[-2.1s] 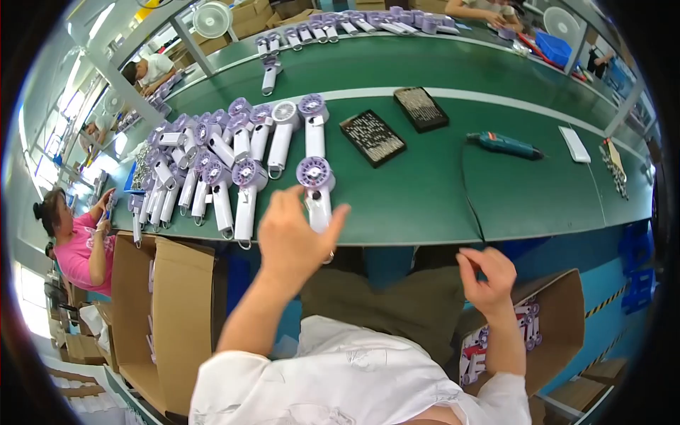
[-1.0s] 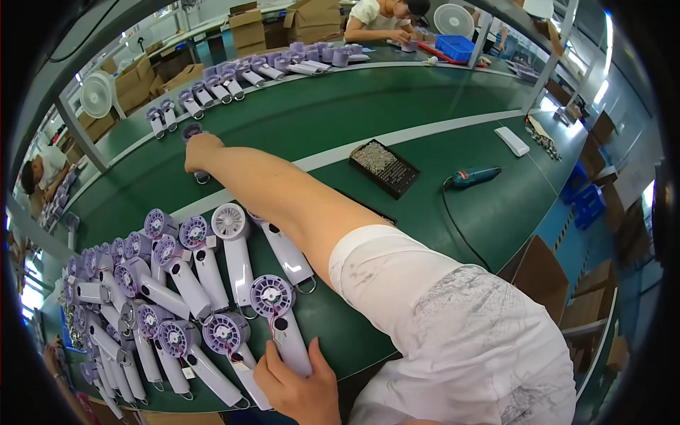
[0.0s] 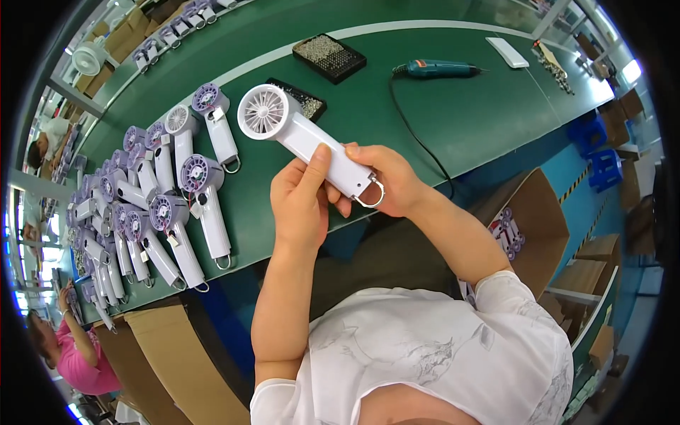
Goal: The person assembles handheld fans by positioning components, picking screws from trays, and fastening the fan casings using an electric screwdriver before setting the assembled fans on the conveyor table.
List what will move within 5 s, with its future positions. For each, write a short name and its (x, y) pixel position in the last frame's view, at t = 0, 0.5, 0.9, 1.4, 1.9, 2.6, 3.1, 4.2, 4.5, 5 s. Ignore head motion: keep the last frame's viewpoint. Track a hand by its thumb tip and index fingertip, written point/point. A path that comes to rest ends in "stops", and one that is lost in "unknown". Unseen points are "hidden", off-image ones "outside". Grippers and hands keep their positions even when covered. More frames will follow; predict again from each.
white and purple handheld fan: (303, 138) (264, 171) (257, 179) (248, 196) (249, 195) (247, 195) (248, 194) (247, 203) stops
black screw tray: (301, 101) (301, 101) (275, 110) (300, 130) (300, 126) (301, 121) (300, 119) (306, 122) (304, 116) (291, 124)
left hand: (318, 145)/(346, 155) (281, 179)/(299, 178) (279, 191)/(294, 188) (274, 210)/(290, 206) (272, 207)/(289, 204) (273, 208)/(291, 205) (272, 207)/(290, 204) (291, 198)/(308, 199) stops
right hand: (352, 146)/(325, 172) (369, 99)/(364, 88) (282, 140)/(305, 105) (327, 107)/(275, 107) (284, 120)/(268, 102) (294, 93)/(281, 87) (322, 104)/(289, 81) (317, 107)/(289, 84) (323, 105)/(284, 81) (309, 150)/(280, 84)

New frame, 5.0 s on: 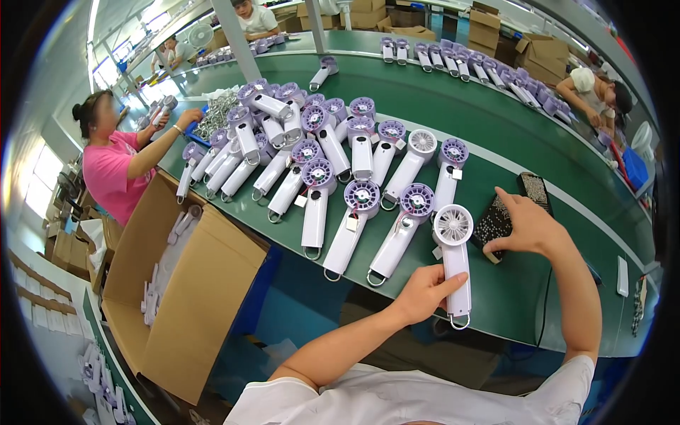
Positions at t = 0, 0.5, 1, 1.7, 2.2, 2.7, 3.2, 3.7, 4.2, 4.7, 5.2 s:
white and purple handheld fan: (456, 258) (460, 258) (468, 241) (447, 238) (447, 242) (453, 240) (462, 244) (461, 243) (458, 242) (462, 239) (467, 240)
black screw tray: (494, 226) (507, 223) stops
teal electric screwdriver: (593, 274) (587, 268) (583, 264) (576, 252) (620, 191) (584, 195) (577, 210) (572, 211) (569, 209) (580, 213) (593, 269)
left hand: (463, 273)/(465, 283) (468, 273)/(468, 283) (477, 257)/(474, 270) (451, 256)/(452, 264) (449, 257)/(451, 265) (454, 257)/(455, 266) (465, 262)/(464, 269) (465, 260)/(464, 270) (462, 259)/(459, 268) (468, 257)/(466, 268) (476, 254)/(471, 267)
right hand: (489, 254)/(503, 189) (513, 252)/(508, 183) (596, 293)/(595, 262) (579, 265)/(582, 248) (612, 163)/(594, 169) (598, 175)/(568, 163) (573, 172)/(563, 186) (565, 179)/(555, 189) (555, 180)/(547, 205) (562, 189)/(552, 192) (617, 272)/(581, 242)

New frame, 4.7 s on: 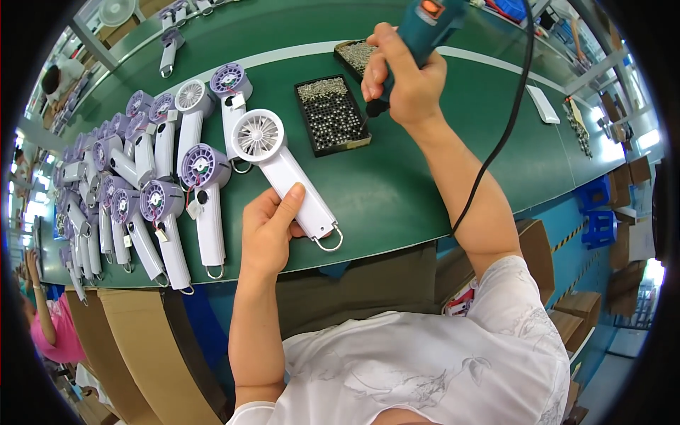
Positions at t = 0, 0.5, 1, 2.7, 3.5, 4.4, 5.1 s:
white and purple handheld fan: (280, 168) (288, 163) (290, 163) (292, 181) (327, 220) (325, 219) (340, 217)
teal electric screwdriver: (416, 45) (451, 131) (422, 183) (428, 29) (359, 140) (382, 165) (404, 71)
left hand: (297, 185)/(311, 192) (304, 175)/(317, 188) (308, 175)/(320, 186) (310, 216)/(284, 202) (343, 244)/(309, 223) (316, 192)/(300, 142) (338, 200)/(317, 151)
right hand: (377, 32)/(369, 44) (548, 115)/(400, 87) (511, 198)/(376, 165) (380, 43)/(369, 46) (339, 156)/(350, 174) (328, 148)/(352, 166) (424, 37)/(361, 60)

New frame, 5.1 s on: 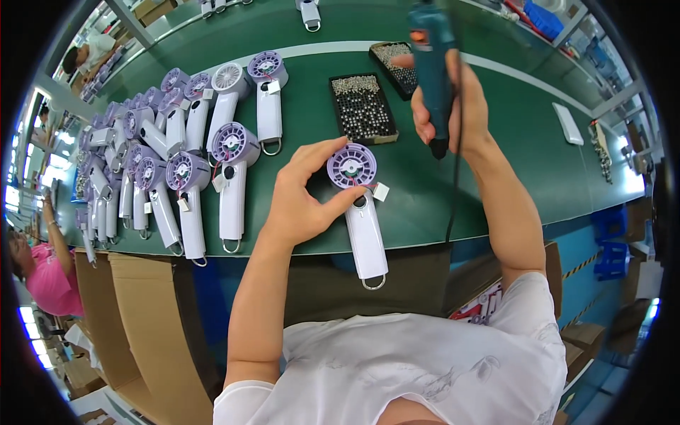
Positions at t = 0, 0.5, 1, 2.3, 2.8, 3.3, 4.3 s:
teal electric screwdriver: (433, 74) (470, 47) (451, 59) (442, 53) (442, 75) (418, 78) (444, 78)
right hand: (454, 43)/(394, 60) (444, 28)/(424, 37) (420, 34)/(415, 42) (407, 38)/(402, 46) (468, 27)/(374, 40) (400, 54)/(359, 62) (469, 35)/(412, 39)

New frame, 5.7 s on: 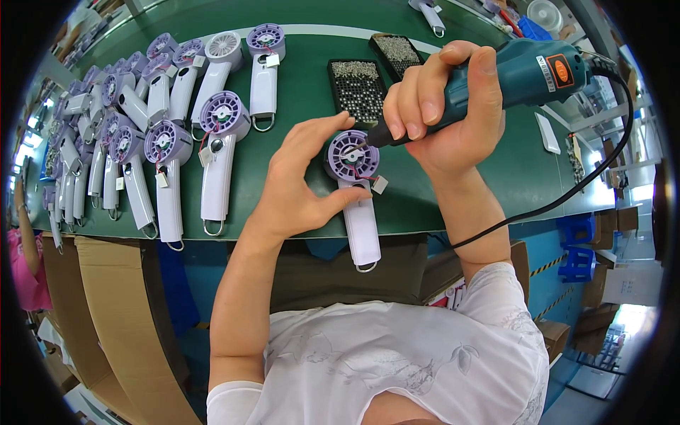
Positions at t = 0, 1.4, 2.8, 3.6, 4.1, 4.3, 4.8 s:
teal electric screwdriver: (478, 87) (350, 65) (481, 35) (490, 129) (472, 29) (465, 23) (442, 40)
white and purple handheld fan: (429, 14) (429, 14) (468, 32) (468, 112) (451, 98) stops
left hand: (361, 188)/(348, 119) (340, 174)/(322, 162) (344, 196)/(335, 136) (354, 179)/(344, 126) (354, 179)/(341, 127) (356, 181)/(344, 128) (351, 185)/(343, 129)
right hand: (482, 61)/(444, 45) (295, 102)/(305, 104) (475, 49)/(484, 57) (478, 138)/(495, 128) (541, 13)/outside (517, 5)/outside outside/(440, 7)

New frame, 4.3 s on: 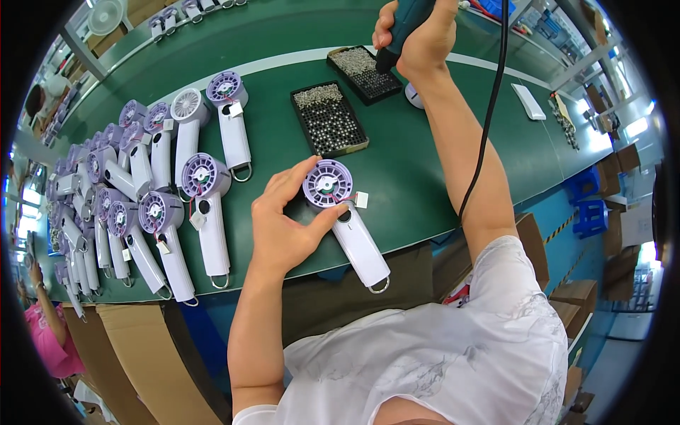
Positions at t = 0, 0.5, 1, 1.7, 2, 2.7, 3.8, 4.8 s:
teal electric screwdriver: (409, 19) (393, 42) (391, 49) (393, 45) (423, 43) (403, 78) (379, 56) (392, 69)
right hand: outside outside/(383, 8) outside/(382, 13) outside/(385, 16) outside/(413, 3) (399, 19)/(343, 46) (319, 74)/(297, 86) (368, 35)/(354, 55)

